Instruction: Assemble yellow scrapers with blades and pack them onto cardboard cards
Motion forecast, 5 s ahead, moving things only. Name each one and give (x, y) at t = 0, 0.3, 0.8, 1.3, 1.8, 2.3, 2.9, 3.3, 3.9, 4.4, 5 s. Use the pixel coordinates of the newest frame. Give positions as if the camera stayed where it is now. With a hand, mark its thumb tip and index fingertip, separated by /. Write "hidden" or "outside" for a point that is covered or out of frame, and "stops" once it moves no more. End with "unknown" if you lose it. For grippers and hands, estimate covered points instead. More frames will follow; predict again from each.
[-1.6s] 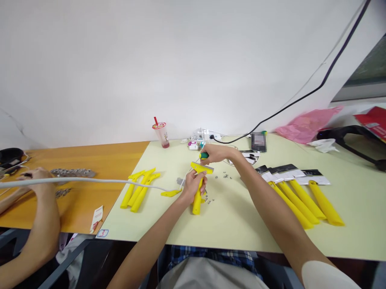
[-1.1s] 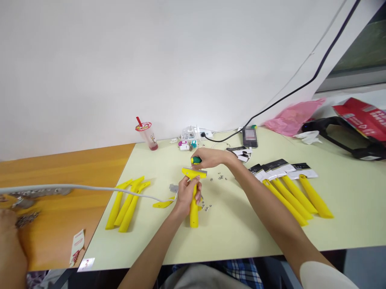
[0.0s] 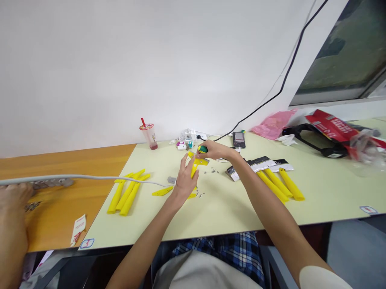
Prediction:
yellow scraper with blade: (195, 168) (195, 165) (194, 175) (186, 174) (182, 173) (183, 177) (186, 178) (185, 178) stops
green and yellow screwdriver: (203, 149) (207, 149) (215, 142) (212, 152) (227, 141) (222, 154) (216, 158) (218, 150) (188, 137) (186, 144) (185, 145)
left hand: (201, 170)/(195, 155) (201, 174)/(204, 163) (204, 168)/(199, 161) (190, 168)/(192, 158) (187, 165)/(186, 158) (188, 168)/(186, 162) (191, 171)/(189, 163) (189, 170)/(187, 164) (188, 170)/(186, 166) stops
right hand: (197, 158)/(201, 157) (199, 158)/(200, 154) (201, 145)/(206, 149) (196, 157)/(199, 157) (220, 135)/(221, 130) (218, 151)/(226, 147) (211, 155)/(218, 150) (215, 146)/(223, 141) (181, 134)/(185, 126) (178, 144)/(182, 136) (178, 145)/(181, 137)

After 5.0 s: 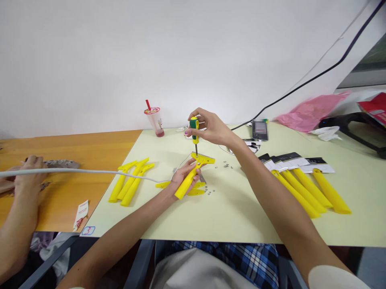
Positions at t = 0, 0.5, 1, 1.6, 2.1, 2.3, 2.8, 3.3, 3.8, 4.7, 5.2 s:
left hand: (197, 164)/(195, 160) (197, 164)/(195, 160) (198, 164)/(196, 159) (197, 159)/(194, 162) (198, 161)/(194, 164) (199, 161)/(196, 165) (198, 157)/(200, 167) (200, 159)/(196, 164) stops

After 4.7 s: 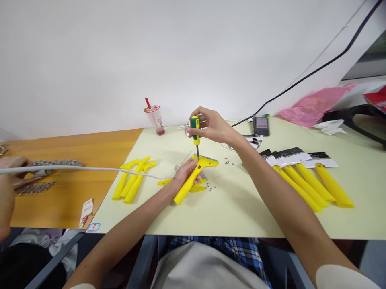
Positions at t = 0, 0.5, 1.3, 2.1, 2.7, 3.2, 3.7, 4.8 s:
green and yellow screwdriver: (195, 132) (197, 131) (195, 131) (202, 134) (205, 140) (219, 142) (219, 143) (219, 145)
right hand: (185, 133)/(192, 122) (186, 131)/(193, 120) (184, 132)/(191, 121) (194, 135)/(203, 122) (197, 143)/(206, 128) (216, 138)/(227, 127) stops

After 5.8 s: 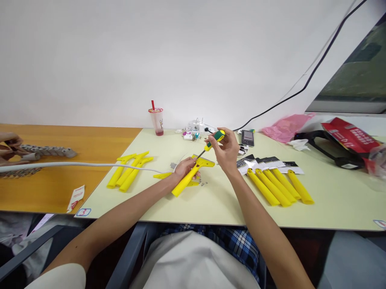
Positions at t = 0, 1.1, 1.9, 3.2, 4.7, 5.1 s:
green and yellow screwdriver: (213, 141) (197, 137) (200, 144) (202, 149) stops
left hand: (199, 156)/(196, 161) (203, 164)/(195, 163) (206, 167)/(197, 164) (202, 162)/(194, 161) stops
right hand: (210, 138)/(218, 130) (195, 138)/(193, 121) (199, 148)/(199, 131) (196, 152)/(205, 140) (198, 150)/(205, 134) (197, 150)/(204, 135)

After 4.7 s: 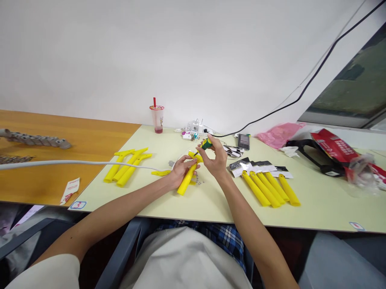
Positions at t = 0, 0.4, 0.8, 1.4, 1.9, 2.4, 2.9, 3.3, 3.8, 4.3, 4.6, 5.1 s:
green and yellow screwdriver: (204, 146) (204, 146) (206, 146) (205, 144) (207, 146) (207, 147) (206, 146) (207, 146) (204, 146) (204, 143) (205, 144) (226, 143)
right hand: (199, 149)/(208, 134) (198, 149)/(206, 135) (200, 147)/(207, 133) (203, 147)/(207, 131) (204, 146)/(209, 130) (202, 146)/(207, 132) (203, 147)/(209, 130) (202, 146)/(208, 131) (197, 148)/(205, 131) (199, 148)/(205, 133) (196, 148)/(206, 132) (217, 148)/(233, 134)

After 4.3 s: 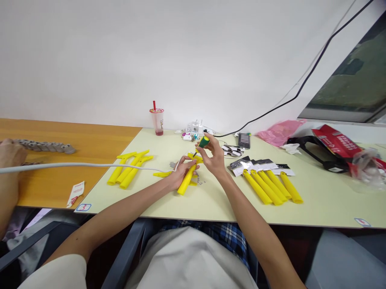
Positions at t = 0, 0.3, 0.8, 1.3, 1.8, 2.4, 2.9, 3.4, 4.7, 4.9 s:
green and yellow screwdriver: (203, 144) (204, 144) (224, 142) (235, 154) (224, 159) (224, 159) (237, 152) (234, 153) (231, 156) (231, 155)
right hand: (198, 148)/(203, 133) (195, 148)/(205, 133) (215, 147)/(230, 134) (226, 154)/(240, 148) (217, 160)/(228, 153) (217, 159)/(228, 153) (230, 152)/(248, 150) (229, 155)/(246, 151) (224, 157)/(240, 151) (224, 156)/(241, 150)

